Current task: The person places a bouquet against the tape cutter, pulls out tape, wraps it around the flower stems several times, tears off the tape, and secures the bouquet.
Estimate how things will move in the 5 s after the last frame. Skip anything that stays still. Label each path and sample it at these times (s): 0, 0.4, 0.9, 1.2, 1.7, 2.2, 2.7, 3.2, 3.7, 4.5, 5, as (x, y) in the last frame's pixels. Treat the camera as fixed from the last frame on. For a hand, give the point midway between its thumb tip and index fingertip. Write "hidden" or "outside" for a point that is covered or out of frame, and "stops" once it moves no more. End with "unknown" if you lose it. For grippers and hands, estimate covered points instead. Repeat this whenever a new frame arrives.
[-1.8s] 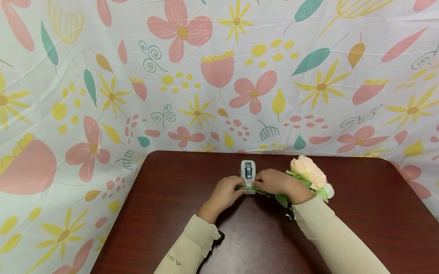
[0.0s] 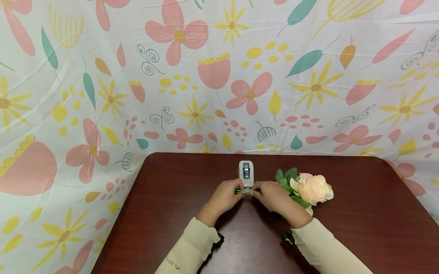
bouquet of pastel roses: (300, 189) (299, 190) (300, 190) (300, 191) (300, 190) (300, 191) (302, 196) (303, 199) (303, 197) (304, 194) (305, 193)

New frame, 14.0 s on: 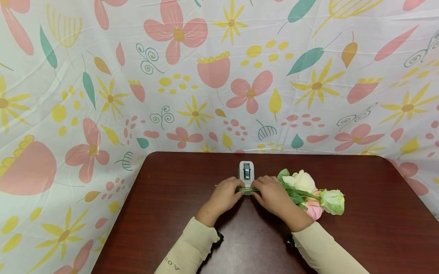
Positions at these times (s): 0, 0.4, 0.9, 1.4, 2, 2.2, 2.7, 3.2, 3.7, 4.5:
bouquet of pastel roses: (303, 193) (302, 195) (301, 195) (303, 197) (304, 201) (305, 203) (305, 206) (304, 202) (303, 201) (302, 197)
left hand: (252, 190) (252, 189) (251, 190) (252, 191) (252, 196) (252, 198) (252, 199) (253, 199) (254, 197) (253, 195)
right hand: (259, 191) (260, 191) (261, 191) (261, 192) (263, 197) (262, 200) (261, 202) (262, 198) (260, 198) (261, 195)

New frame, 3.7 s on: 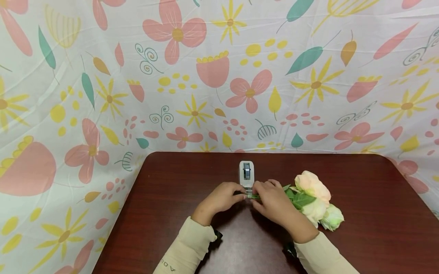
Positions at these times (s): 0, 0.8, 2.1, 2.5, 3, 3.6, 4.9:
right hand: (260, 197) (261, 194) (259, 196) (260, 202) (260, 202) (260, 197) (255, 188)

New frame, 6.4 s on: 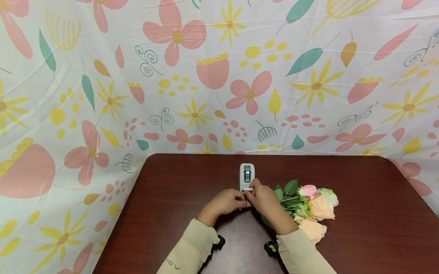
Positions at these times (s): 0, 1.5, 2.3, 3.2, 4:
bouquet of pastel roses: (300, 206) (301, 206) (301, 206) (309, 199) (296, 155)
left hand: (253, 207) (253, 207) (253, 208) (258, 199) (255, 182)
right hand: (256, 190) (255, 191) (255, 192) (249, 184) (246, 189)

